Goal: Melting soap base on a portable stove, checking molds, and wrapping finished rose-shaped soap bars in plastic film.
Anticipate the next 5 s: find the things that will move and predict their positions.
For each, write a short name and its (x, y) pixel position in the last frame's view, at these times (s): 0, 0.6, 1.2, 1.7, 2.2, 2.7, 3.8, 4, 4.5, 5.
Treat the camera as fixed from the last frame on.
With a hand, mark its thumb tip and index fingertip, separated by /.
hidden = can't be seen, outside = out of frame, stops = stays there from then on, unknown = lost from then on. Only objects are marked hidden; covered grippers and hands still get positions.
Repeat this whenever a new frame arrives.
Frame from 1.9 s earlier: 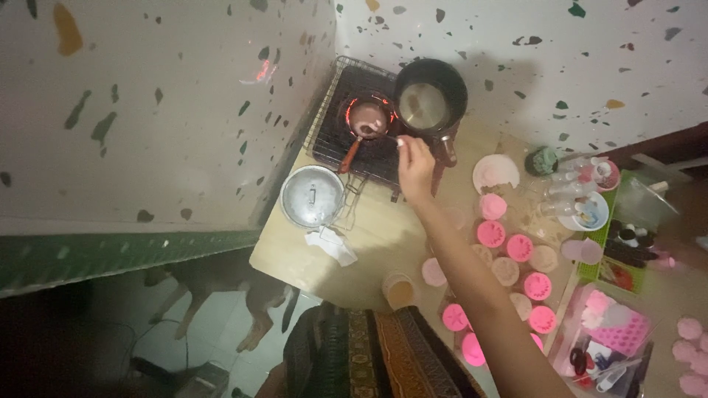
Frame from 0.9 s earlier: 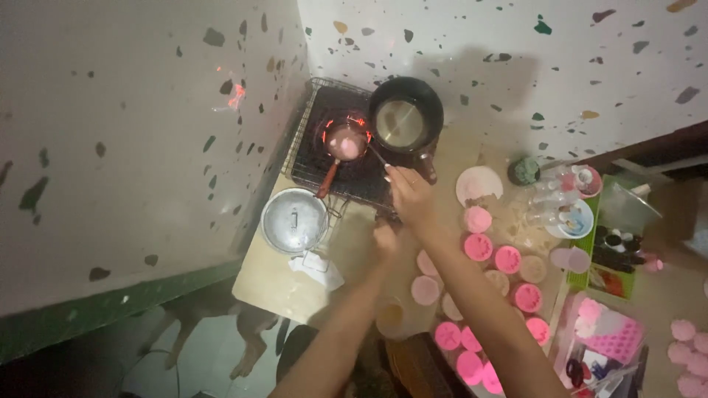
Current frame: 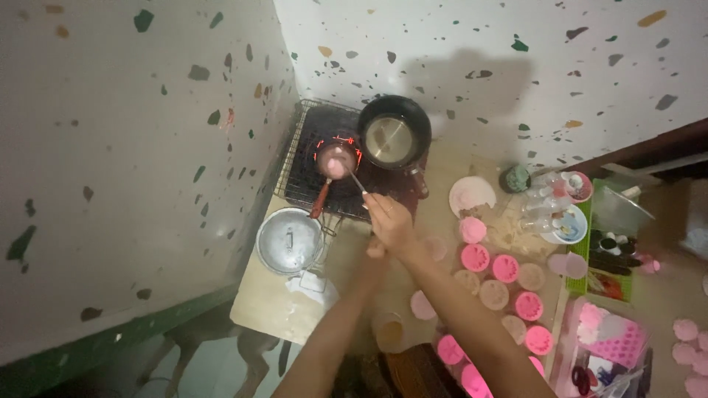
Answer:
metal spoon: (356, 180) (359, 178) (381, 184) (440, 316) (409, 365) (379, 319) stops
small copper pan with wooden handle: (336, 161) (336, 161) (335, 166) (329, 175) (331, 177) (328, 174) (315, 171) stops
black saucepan: (393, 133) (393, 133) (393, 133) (393, 133) (393, 133) (393, 133) (393, 133) (393, 133) (377, 143) (365, 146)
left hand: (377, 248)/(366, 240) (329, 209)/(311, 199) (323, 205)/(315, 207) (315, 211)/(309, 213) (314, 209)/(309, 211) (312, 209)/(308, 210) (302, 208)/(301, 206) (301, 209)/(302, 209) (297, 215)/(302, 215) (300, 216)/(303, 217)
right hand: (368, 207)/(366, 195) (371, 197)/(370, 186) (422, 192)/(412, 192) (489, 306)/(476, 308) (427, 355)/(427, 348) (431, 346)/(419, 340) (451, 305)/(445, 303) (428, 231)/(436, 222) (388, 200)/(397, 189) (375, 204)/(385, 202)

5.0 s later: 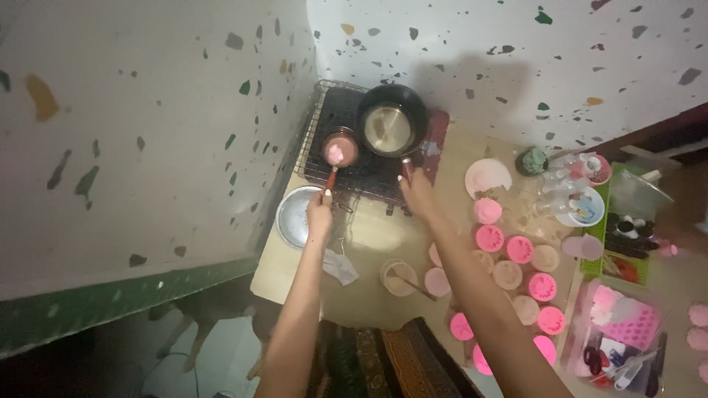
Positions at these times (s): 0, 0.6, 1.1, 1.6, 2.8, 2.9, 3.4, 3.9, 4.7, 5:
metal spoon: (412, 284) (412, 284) (412, 284) (426, 290) (422, 303) (420, 305) (423, 303) (425, 304) (433, 307) (442, 329)
small copper pan with wooden handle: (340, 149) (338, 149) (353, 143) stops
left hand: (328, 191)/(329, 192) (328, 190)/(330, 193) (332, 195)/(325, 195) (383, 276)/(380, 265) (397, 293)/(390, 257) (397, 286)/(388, 257) (393, 286)/(383, 257) stops
right hand: (403, 178)/(412, 176) (421, 183)/(433, 174) (469, 304)/(474, 292) (423, 281)/(423, 274) (415, 288)/(414, 281) (414, 287)/(412, 280) (415, 287)/(414, 278) (417, 284)/(414, 275) (424, 287)/(420, 279) (436, 294)/(431, 283)

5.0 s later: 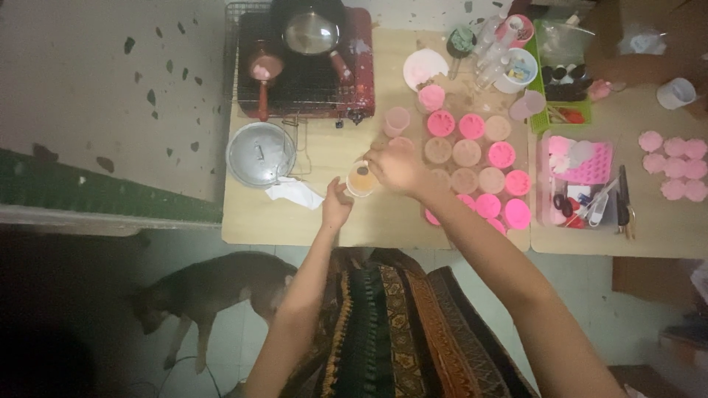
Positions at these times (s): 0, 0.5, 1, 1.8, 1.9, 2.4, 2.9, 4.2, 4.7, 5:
right hand: (372, 165)/(367, 160) (373, 167)/(367, 161) (369, 181)/(365, 176) (368, 177)/(372, 176) (368, 175)/(371, 174) (374, 173)/(373, 168) (374, 173)/(376, 170) (370, 184)/(369, 180) (367, 171)/(365, 171) (373, 174)/(370, 170)

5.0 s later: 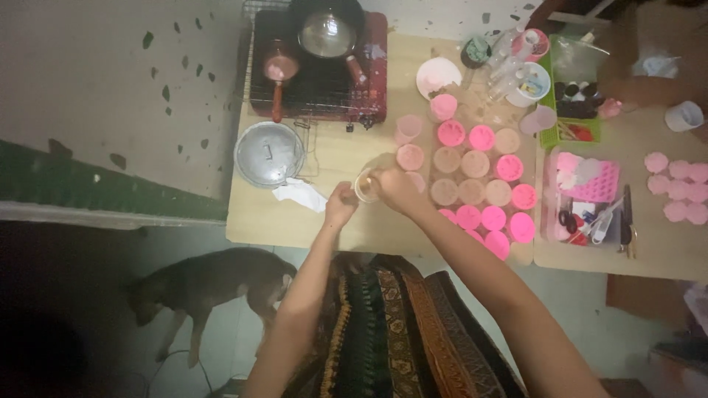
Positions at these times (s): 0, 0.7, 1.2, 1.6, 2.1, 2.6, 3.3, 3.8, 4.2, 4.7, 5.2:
metal spoon: (368, 182) (377, 174) (380, 176) (397, 178) stops
small clear cup of amber liquid: (367, 186) (369, 186) (375, 185) (387, 176) stops
lilac silicone measuring cup: (539, 119) (539, 119) (539, 119) (539, 119) (531, 126) (562, 151) (582, 180) (629, 166) (607, 173) (607, 175) (624, 149)
blue soap disc: hidden hidden hidden hidden (537, 122) (574, 147) (597, 170) (641, 166) (626, 177) (628, 175) (644, 153)
left hand: (356, 201)/(349, 184) (355, 200)/(351, 185) (356, 203)/(354, 188) (355, 231)/(352, 223) (407, 267)/(402, 269) (565, 126)/(578, 130) (592, 132)/(605, 138) (689, 135)/(687, 123) (694, 159)/(707, 133) (706, 144)/outside outside
right hand: (377, 183)/(374, 178) (378, 181)/(379, 179) (382, 177)/(381, 175) (485, 153)/(494, 139) (540, 132)/(550, 118) (626, 167)/(629, 149) (645, 174)/(695, 129) (653, 176)/(690, 130) (621, 191)/(648, 141) (611, 189)/(647, 140) (627, 173)/(694, 121)

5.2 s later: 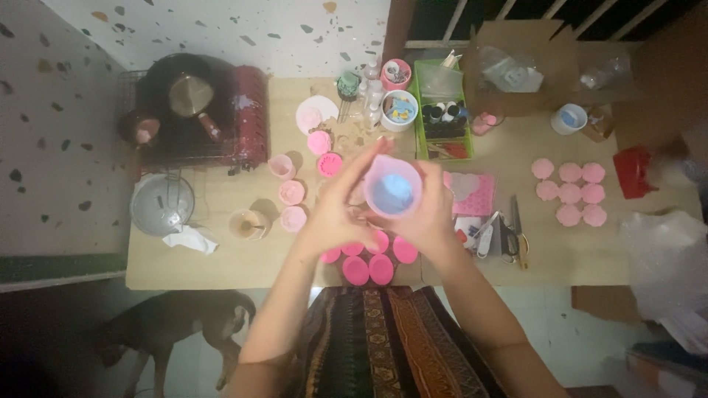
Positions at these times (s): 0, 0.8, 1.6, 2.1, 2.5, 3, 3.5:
lilac silicone measuring cup: (392, 187) (395, 193) (422, 127) (409, 103) (412, 99) (449, 86) (444, 123)
blue soap disc: (393, 192) (394, 202) (400, 133) (402, 106) stops
left hand: (389, 217)/(392, 153) (417, 229)/(407, 178) (374, 202)/(359, 183) (330, 248)/(315, 230) (332, 245)/(324, 229) (325, 239)/(333, 250) (345, 227)/(353, 235)
right hand: (363, 217)/(405, 164) (411, 217)/(422, 203) (420, 139)/(434, 116) (409, 107)/(417, 96) (405, 99)/(417, 87) (464, 75)/(436, 72) (491, 98)/(443, 88)

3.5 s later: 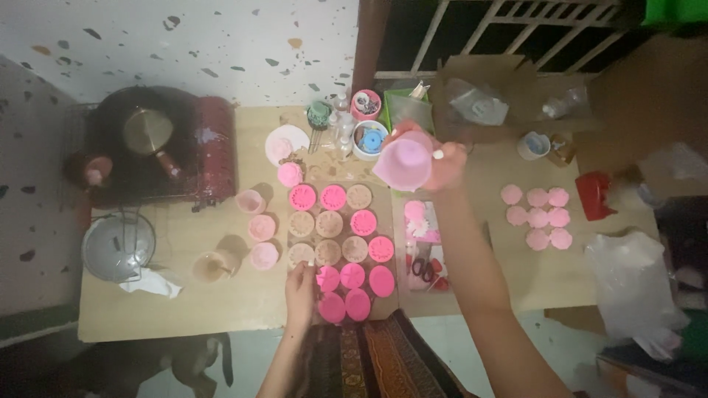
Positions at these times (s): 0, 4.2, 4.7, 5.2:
lilac silicone measuring cup: (405, 163) (321, 165) stops
light pink silicone mold: (290, 174) (283, 163) (289, 121) (294, 127)
right hand: (444, 147)/(398, 135) (284, 174)/(285, 147) (299, 129)/(288, 106) (333, 138)/(334, 139)

